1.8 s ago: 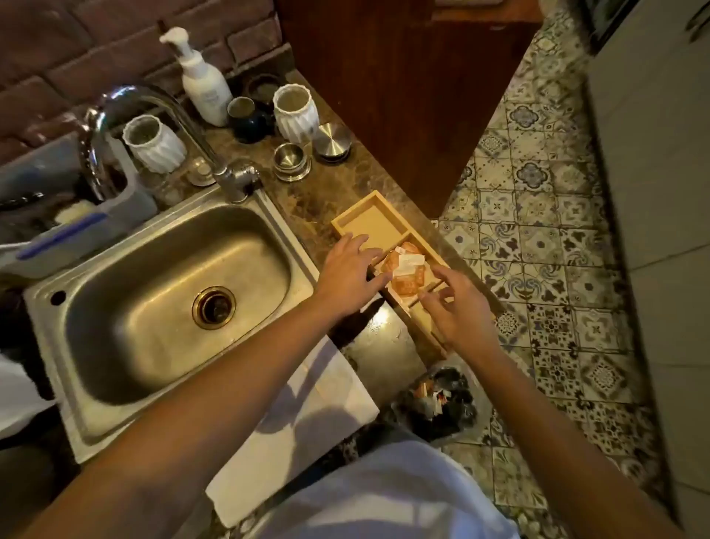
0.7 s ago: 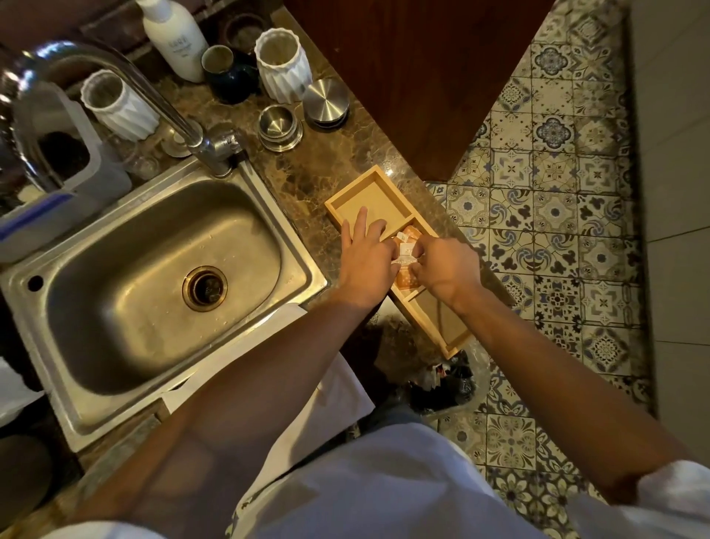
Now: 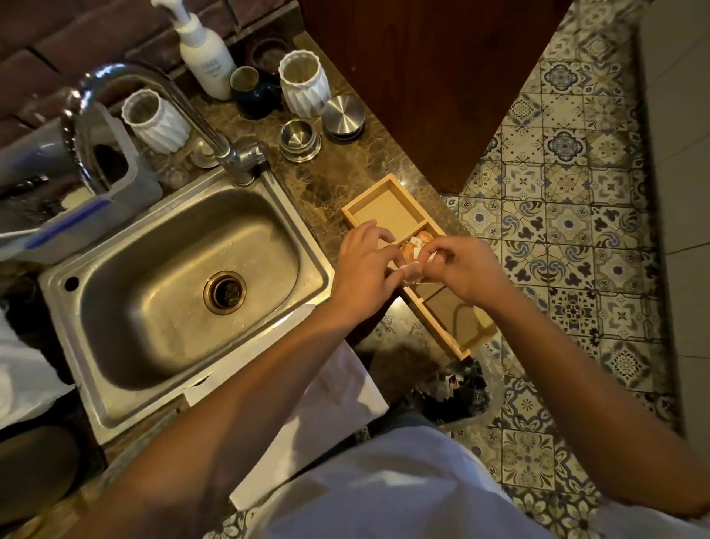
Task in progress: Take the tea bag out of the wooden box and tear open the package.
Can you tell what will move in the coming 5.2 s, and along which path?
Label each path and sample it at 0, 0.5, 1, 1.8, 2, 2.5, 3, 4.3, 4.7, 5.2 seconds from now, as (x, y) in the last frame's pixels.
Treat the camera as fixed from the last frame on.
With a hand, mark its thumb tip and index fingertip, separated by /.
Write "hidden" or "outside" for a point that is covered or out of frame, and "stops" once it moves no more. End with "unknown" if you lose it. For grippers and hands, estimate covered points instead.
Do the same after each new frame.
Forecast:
orange tea packet: (413, 270) (320, 337) (126, 521) outside outside outside outside outside outside outside
left hand: (412, 269)/(399, 267) (327, 333)/(317, 330) (133, 491)/(141, 485) outside outside outside outside outside (143, 537)/(158, 534) (148, 509)/(158, 523)
right hand: (417, 269)/(419, 267) (334, 329)/(339, 326) (173, 480)/(158, 497) outside outside outside outside outside outside/(154, 538) (156, 518)/(153, 519)

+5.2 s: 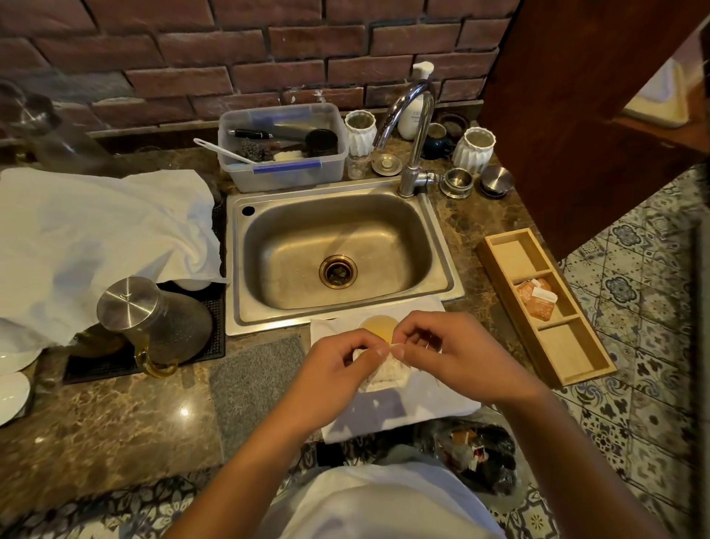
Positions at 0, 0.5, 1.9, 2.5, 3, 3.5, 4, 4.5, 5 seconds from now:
orange tea packet: (385, 370) (384, 364) (390, 359) (389, 351) (386, 345) (392, 352) (394, 357) (392, 357) (391, 348)
left hand: (382, 344)/(393, 354) (383, 341)/(393, 348) (396, 339)/(408, 342) (397, 333)/(406, 331) (395, 332)/(406, 331) (398, 338)/(405, 343) (407, 353)/(411, 354) (406, 350)/(405, 353) (398, 341)/(399, 351)
right hand: (394, 349)/(393, 349) (395, 341)/(390, 337) (403, 335)/(401, 333) (404, 328)/(404, 324) (402, 323)/(397, 324) (418, 329)/(412, 331) (410, 348)/(411, 344) (410, 340)/(409, 340) (411, 337)/(413, 341)

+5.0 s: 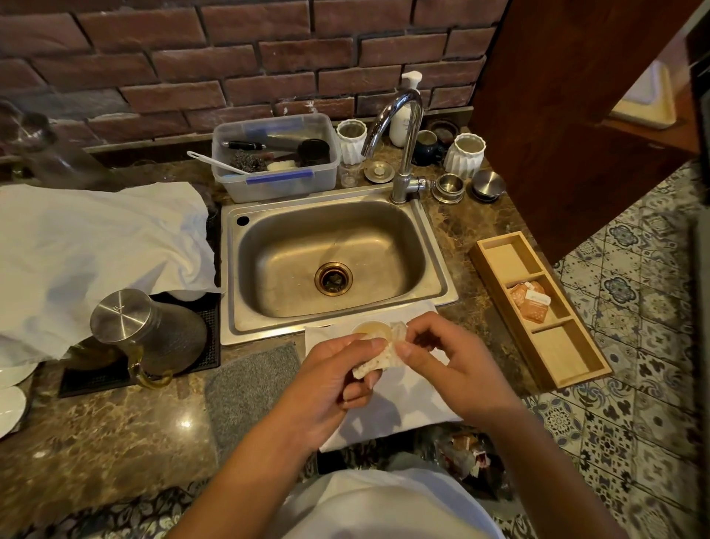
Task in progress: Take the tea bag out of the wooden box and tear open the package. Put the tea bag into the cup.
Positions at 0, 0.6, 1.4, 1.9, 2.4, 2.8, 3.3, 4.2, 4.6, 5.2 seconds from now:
orange tea packet: (378, 355) (378, 357) (375, 358) (369, 338) (371, 337) (367, 334) (364, 333) (372, 332) (372, 336) (321, 320)
left hand: (385, 347)/(385, 357) (390, 355)/(394, 367) (384, 354)/(380, 366) (378, 340)/(383, 355) (378, 348)/(390, 354) (379, 345)/(376, 368) (377, 338)/(380, 360) (376, 345)/(384, 359) (375, 347)/(382, 366) (335, 326)/(335, 344)
right hand: (397, 343)/(400, 346) (401, 357)/(405, 360) (403, 357)/(394, 350) (391, 354)/(389, 356) (386, 359)/(384, 362) (388, 349)/(393, 357) (388, 349)/(389, 353) (382, 358)/(389, 363) (383, 359)/(384, 359) (411, 346)/(414, 345)

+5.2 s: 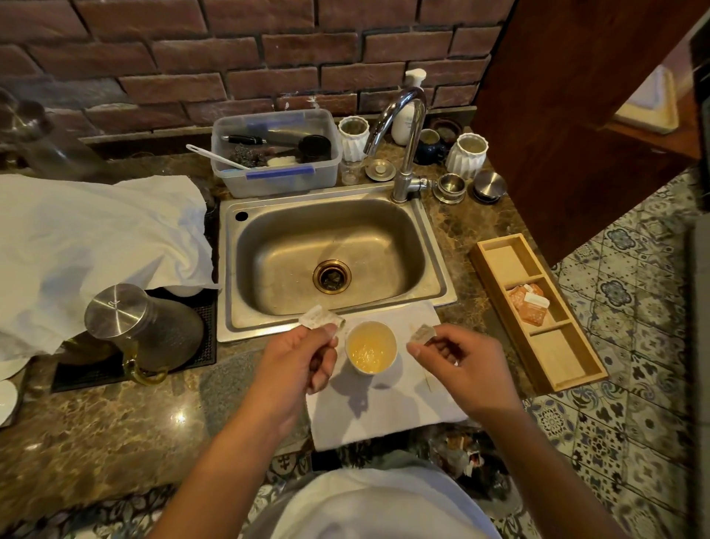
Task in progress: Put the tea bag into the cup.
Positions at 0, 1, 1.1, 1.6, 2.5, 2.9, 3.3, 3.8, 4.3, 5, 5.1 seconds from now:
orange tea packet: (321, 320) (383, 304) (390, 303) (415, 298) (423, 322) (410, 327) (401, 330) (380, 337) (368, 356) stops
small white wrapper strip: (423, 335) (471, 344) (474, 344) (477, 348) hidden hidden hidden hidden (477, 344) stops
left hand: (334, 326)/(334, 344) (377, 314)/(381, 323) (383, 313)/(388, 321) (409, 308)/(415, 316) (419, 327)/(423, 339) (403, 328)/(413, 346) (376, 333)/(378, 326) (374, 344)/(381, 339) (361, 360)/(365, 362) (366, 365)/(369, 378) (366, 365)/(368, 379)
right hand: (411, 348)/(414, 347) (461, 352)/(459, 366) (465, 352)/(463, 364) (478, 344)/(481, 366) (424, 327)/(413, 315) (415, 329)/(409, 319) (417, 328)/(409, 319) (395, 343)/(390, 343) (380, 361)/(379, 370) (382, 358)/(388, 377) (382, 359)/(388, 377)

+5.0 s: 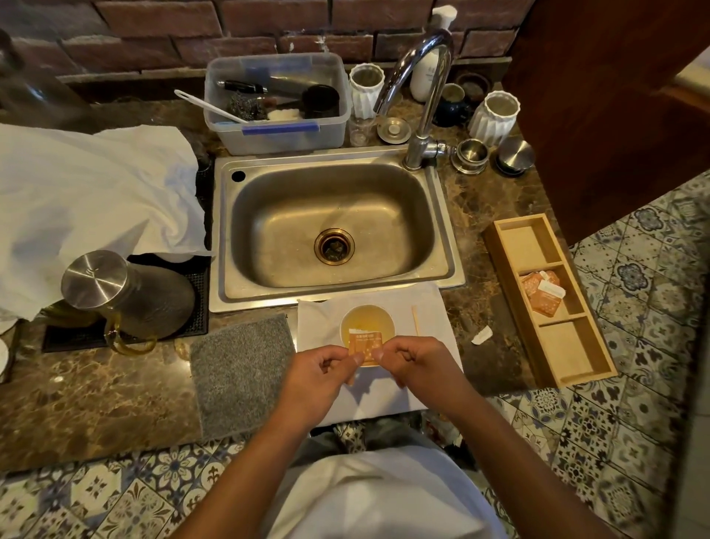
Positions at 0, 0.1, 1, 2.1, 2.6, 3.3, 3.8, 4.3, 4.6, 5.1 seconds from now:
left hand: (359, 354)/(361, 368) (359, 354)/(361, 369) (358, 355)/(359, 373) (359, 357)/(355, 381) (360, 353)/(352, 383) (353, 349)/(355, 375) (356, 345)/(354, 365) (360, 346)/(360, 367) stops

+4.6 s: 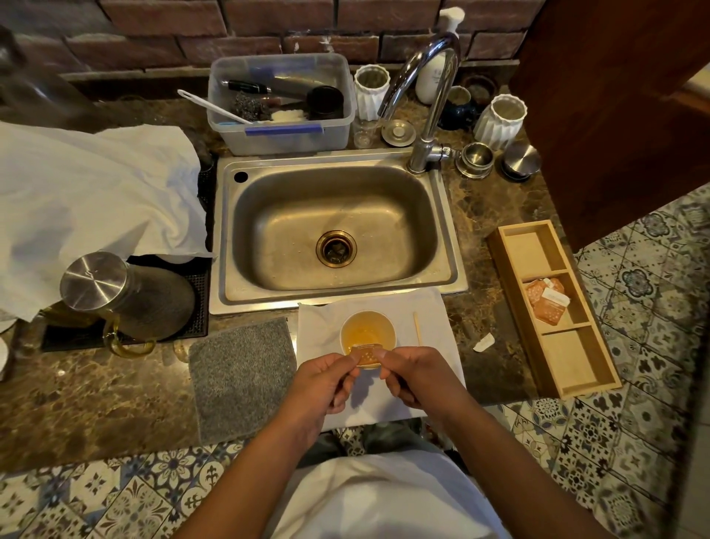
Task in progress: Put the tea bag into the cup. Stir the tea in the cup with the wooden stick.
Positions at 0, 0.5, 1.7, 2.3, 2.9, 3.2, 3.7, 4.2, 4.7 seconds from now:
orange tea packet: (367, 355) (368, 357) (372, 361) (459, 343) (489, 350) (485, 352) stops
left hand: (357, 355)/(358, 375) (357, 358)/(361, 377) (361, 357)/(365, 382) (454, 348)/(453, 364) (481, 354)/(483, 370) (477, 354)/(476, 369) (480, 349)/(477, 347) (366, 314)/(367, 299) (335, 333)/(337, 351)
right hand: (376, 347)/(382, 379) (378, 356)/(385, 386) (386, 357)/(389, 382) (470, 350)/(468, 369) (492, 358)/(497, 376) (487, 361)/(488, 378) (503, 364)/(503, 378) (435, 340)/(441, 343) (419, 360)/(430, 359)

